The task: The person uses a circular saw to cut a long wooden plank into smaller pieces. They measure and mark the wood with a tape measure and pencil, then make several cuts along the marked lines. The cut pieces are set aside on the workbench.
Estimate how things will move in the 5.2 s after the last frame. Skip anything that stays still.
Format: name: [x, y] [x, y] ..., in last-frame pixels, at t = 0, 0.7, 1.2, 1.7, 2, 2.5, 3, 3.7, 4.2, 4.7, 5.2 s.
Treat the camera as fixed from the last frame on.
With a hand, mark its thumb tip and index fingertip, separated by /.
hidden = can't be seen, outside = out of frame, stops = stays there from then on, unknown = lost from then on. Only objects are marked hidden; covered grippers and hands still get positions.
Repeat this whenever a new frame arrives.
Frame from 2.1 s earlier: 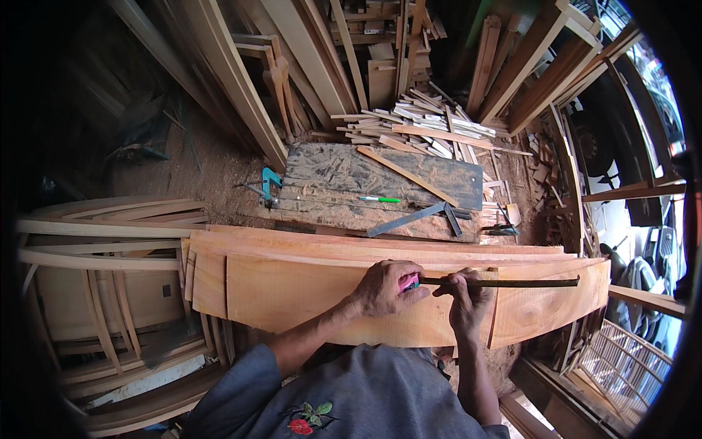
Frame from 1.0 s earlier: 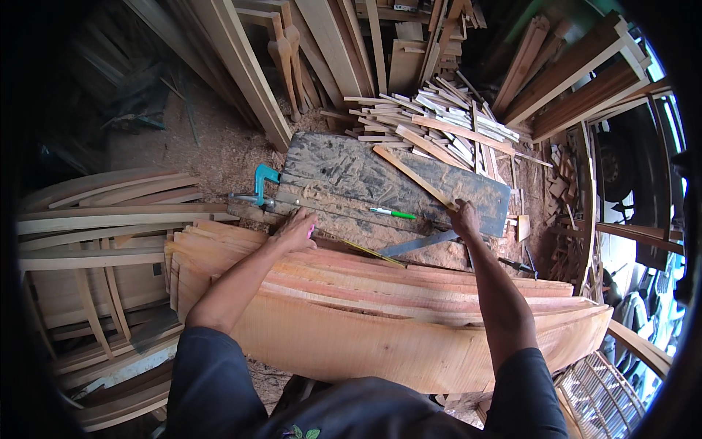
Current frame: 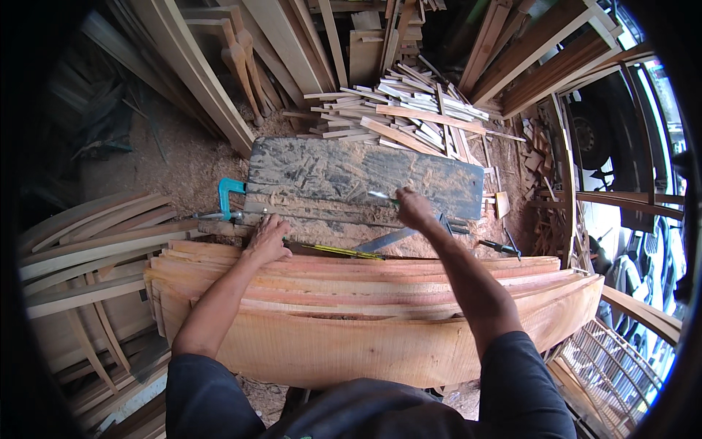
green and white pen: [384, 198] [421, 236] [404, 256] [419, 259] stops
metal try square: [389, 238] [401, 238] [417, 235] stops
short wooden board: [340, 351] [340, 351] [340, 351] [359, 353] [338, 319] [342, 314] [330, 317] [451, 225] [383, 172] [366, 167] [364, 165]
left hand: [288, 255]/[286, 231] [290, 253]/[285, 232] [291, 252]/[284, 231] [184, 259]/[163, 244] [189, 302]/[160, 299] [183, 295]/[173, 291] [202, 311]/[188, 306] [285, 182]/[270, 174] [287, 166]/[273, 159] [328, 230]/[313, 207] [424, 283]/[422, 259]
right hand: [404, 204]/[400, 199] [440, 238]/[439, 239] [422, 261]/[422, 257] [500, 309]/[511, 301] [461, 346]/[480, 337] [481, 329]/[486, 335] [478, 327]/[477, 332] [581, 277]/[571, 276] [499, 185]/[495, 195] [474, 174]/[470, 181] [497, 245]/[513, 218]

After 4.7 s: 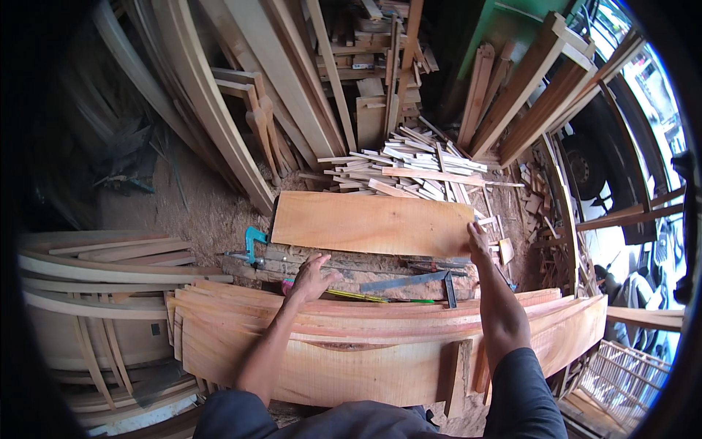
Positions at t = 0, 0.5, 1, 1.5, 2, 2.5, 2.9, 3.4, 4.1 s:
short wooden board with knot: [559, 337] [559, 337] [545, 345] [544, 353] [511, 334] [376, 234] [370, 223] [376, 221] [391, 229]
short wooden batten: [480, 368] [480, 368] [480, 368] [480, 368] [480, 368] [480, 368] [480, 368] [480, 368] [510, 372]
long wooden plank: [367, 371] [367, 371] [367, 371] [367, 371] [367, 371] [367, 371] [367, 371] [367, 371] [408, 348]
left hand: [339, 276]/[326, 257] [424, 317]/[421, 297] [495, 378]/[499, 355] [493, 385]/[492, 370] [391, 389]/[396, 359] [270, 255]/[276, 237] [283, 222]/[282, 218] [280, 204]/[279, 200] [416, 361]/[416, 342]
right hand: [469, 222]/[466, 229] [482, 275]/[496, 251] [520, 371]/[518, 368] [524, 385]/[517, 378] [533, 361]/[538, 346] [407, 250]/[403, 248] [424, 295]/[417, 290] [467, 377]/[470, 373] [495, 390]/[498, 389]

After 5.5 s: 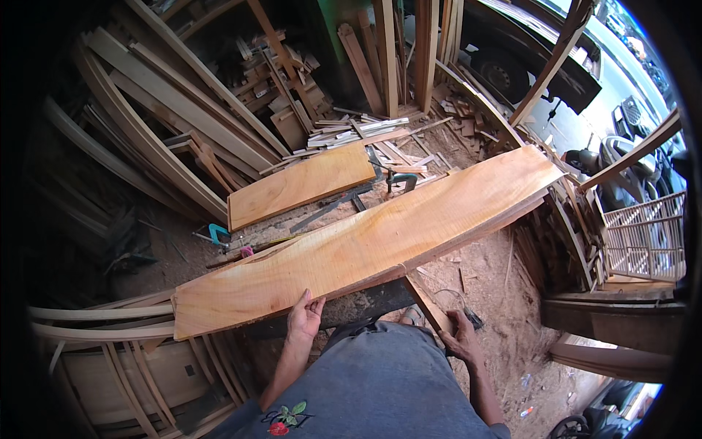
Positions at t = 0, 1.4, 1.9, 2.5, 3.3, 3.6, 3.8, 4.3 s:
rough-edged wooden batten: [430, 305] [393, 291] [388, 290] [387, 288] [388, 282] stops
long wooden plank: [362, 247] [380, 237] [376, 240] [382, 234] [373, 224] stops
left hand: [305, 289]/[306, 287] [329, 227]/[314, 238] [331, 224]/[315, 237] [329, 225]/[316, 232] [443, 221]/[439, 185] [447, 219]/[435, 180] [450, 211]/[430, 173] [449, 218]/[434, 179]
right hand: [441, 333]/[447, 315] [388, 299]/[396, 304] [378, 295]/[388, 297] [375, 293]/[385, 283] [430, 323]/[429, 328] [439, 320]/[440, 324] [447, 318]/[446, 319] [465, 334]/[466, 333]

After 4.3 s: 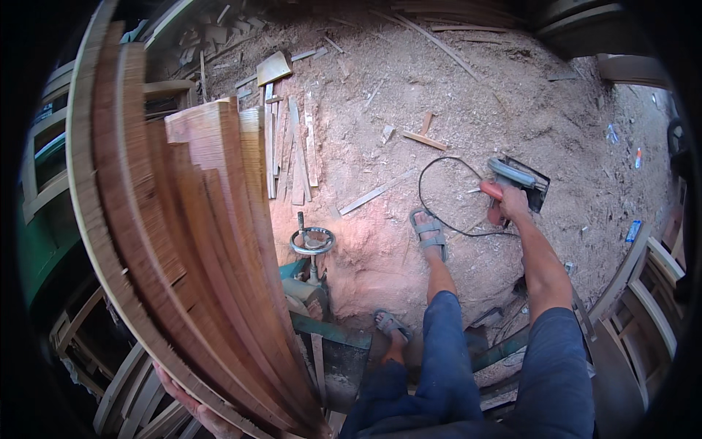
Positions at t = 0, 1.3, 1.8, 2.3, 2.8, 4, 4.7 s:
red and gray circular saw: [513, 189] outside outside outside outside outside outside
left hand: [202, 410]/[158, 368] [255, 399]/[247, 393] [247, 398]/[244, 391] [248, 400]/[249, 394] stops
right hand: [502, 200]/[503, 194] outside outside outside outside outside outside

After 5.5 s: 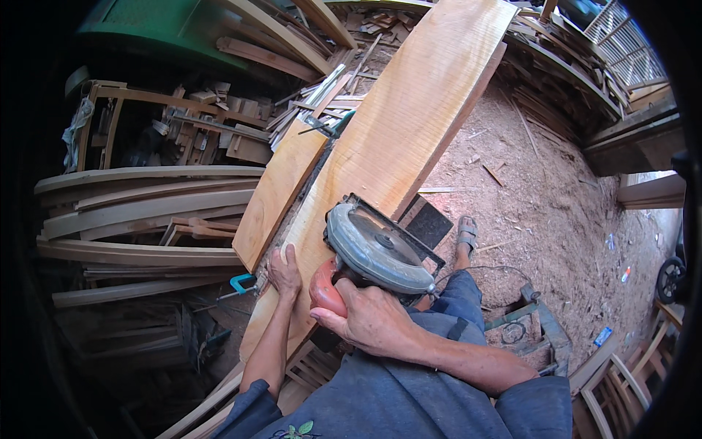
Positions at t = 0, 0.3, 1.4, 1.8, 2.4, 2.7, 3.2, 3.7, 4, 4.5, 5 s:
red and gray circular saw: [371, 255] [365, 251] [350, 235] [344, 231] [332, 222] [329, 219] [324, 215] [319, 210] [316, 206] [300, 197] [350, 220]
right hand: [317, 314]/[347, 296] [309, 305]/[342, 293] [290, 286]/[322, 274] [285, 280]/[317, 270] [272, 265]/[303, 258] [269, 262]/[301, 255] [264, 255]/[295, 250] [259, 248]/[290, 243] [253, 239]/[286, 234] [245, 226]/[275, 221] [320, 257]/[332, 238]

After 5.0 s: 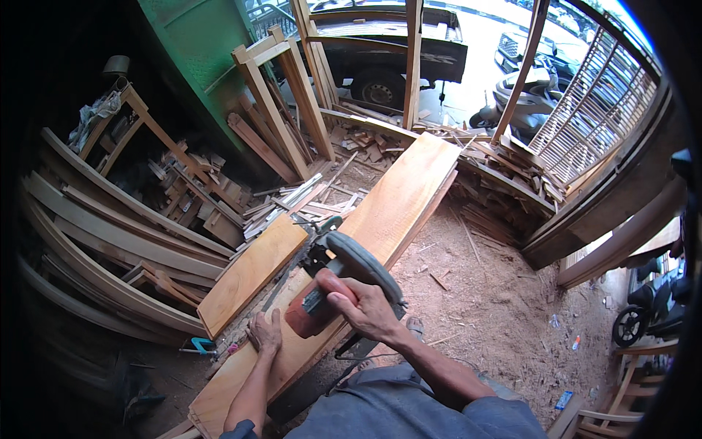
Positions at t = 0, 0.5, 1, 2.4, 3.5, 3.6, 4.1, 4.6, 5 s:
long wooden plank: [274, 357] [274, 357] [274, 357] [274, 357] [283, 347] [276, 358] [271, 363] [293, 341] [292, 338]
red and gray circular saw: [346, 282] [458, 295] [486, 319] [462, 326] stops
left hand: [276, 313]/[264, 315] [272, 310]/[261, 316] [257, 316]/[251, 325] [232, 321]/[227, 326] [261, 343]/[246, 340] [253, 366]/[237, 363] [250, 380]/[229, 381] [262, 330]/[252, 328] [265, 330]/[259, 335]
right hand: [329, 299]/[333, 292] [461, 293]/[451, 291] [488, 310]/[485, 309] [417, 345]/[417, 347] [360, 293]/[364, 287] [361, 289]/[364, 280] [361, 279]/[369, 279] [347, 294]/[356, 289] [347, 295]/[356, 292]

